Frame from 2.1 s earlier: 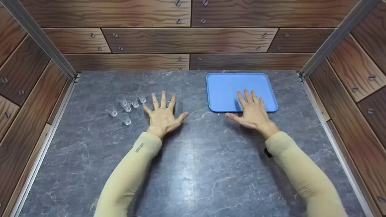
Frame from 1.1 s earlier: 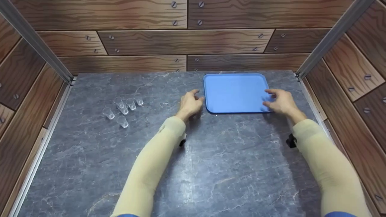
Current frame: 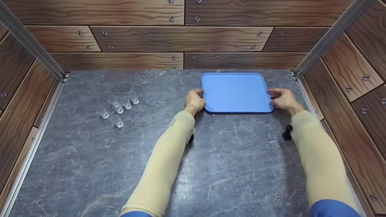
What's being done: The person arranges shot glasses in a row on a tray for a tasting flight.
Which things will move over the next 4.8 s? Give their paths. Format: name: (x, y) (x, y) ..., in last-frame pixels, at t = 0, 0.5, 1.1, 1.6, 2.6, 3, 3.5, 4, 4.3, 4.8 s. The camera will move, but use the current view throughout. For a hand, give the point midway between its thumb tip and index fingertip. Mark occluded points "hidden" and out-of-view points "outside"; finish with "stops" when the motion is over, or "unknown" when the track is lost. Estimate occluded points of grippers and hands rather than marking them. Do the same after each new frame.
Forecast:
blue plastic tray: (236, 92) (234, 93) (214, 104) (194, 118) (189, 119) stops
clear shot glass: (103, 112) (103, 112) (103, 112) (103, 112) (103, 112) (103, 112) (103, 112) (103, 113) (103, 113) (105, 101)
left hand: (208, 99) (204, 100) (186, 113) (165, 128) (160, 130) (139, 116) (110, 111) (111, 112) (111, 112) (116, 99)
right hand: (272, 101) (270, 103) (253, 111) (237, 122) (231, 124) stops

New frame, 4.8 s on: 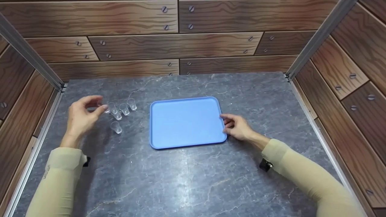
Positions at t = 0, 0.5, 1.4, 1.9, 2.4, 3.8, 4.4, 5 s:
clear shot glass: (104, 107) (146, 106) (200, 109) (208, 107) stops
left hand: (114, 106) (156, 104) (208, 107) (217, 107) (217, 106) (133, 119) (125, 128) (128, 127)

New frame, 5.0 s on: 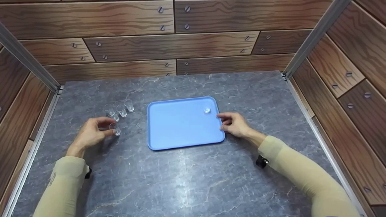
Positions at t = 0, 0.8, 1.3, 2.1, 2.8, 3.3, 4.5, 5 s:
clear shot glass: (115, 129) (145, 118) (176, 112) (196, 108) stops
left hand: (125, 129) (154, 119) (184, 113) (204, 108) (206, 107) (194, 107) (118, 107) (115, 110)

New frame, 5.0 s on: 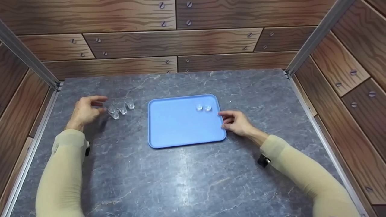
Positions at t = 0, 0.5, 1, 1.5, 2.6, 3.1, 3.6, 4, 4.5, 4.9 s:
clear shot glass: (110, 107) (110, 107) (110, 107) (100, 105) (162, 106) (184, 107) (191, 106) stops
left hand: (115, 107) (116, 108) (118, 109) (110, 104) (171, 107) (193, 107) (199, 106) (198, 105) (175, 105) (146, 109)

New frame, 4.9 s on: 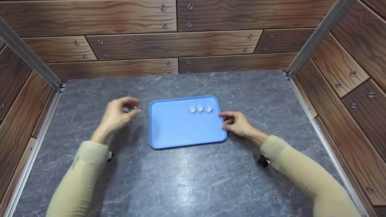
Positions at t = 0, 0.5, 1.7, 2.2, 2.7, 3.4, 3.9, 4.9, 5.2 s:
clear shot glass: (117, 114) (117, 114) (116, 116) (118, 113) (138, 109) (173, 106) (183, 110) stops
left hand: (147, 110) (122, 110) (124, 115) (126, 113) (147, 109) (181, 105) (192, 109) (177, 107) (162, 110)

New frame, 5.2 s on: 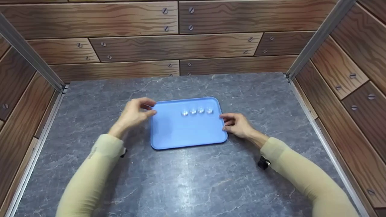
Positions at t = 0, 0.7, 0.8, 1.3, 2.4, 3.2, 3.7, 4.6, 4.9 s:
clear shot glass: (125, 110) (125, 110) (125, 110) (125, 110) (135, 117) (164, 111) (173, 111) (176, 111) (176, 111)
left hand: (163, 111) (129, 109) (129, 110) (132, 111) (142, 115) (172, 111) (180, 111) (181, 109) (171, 106)

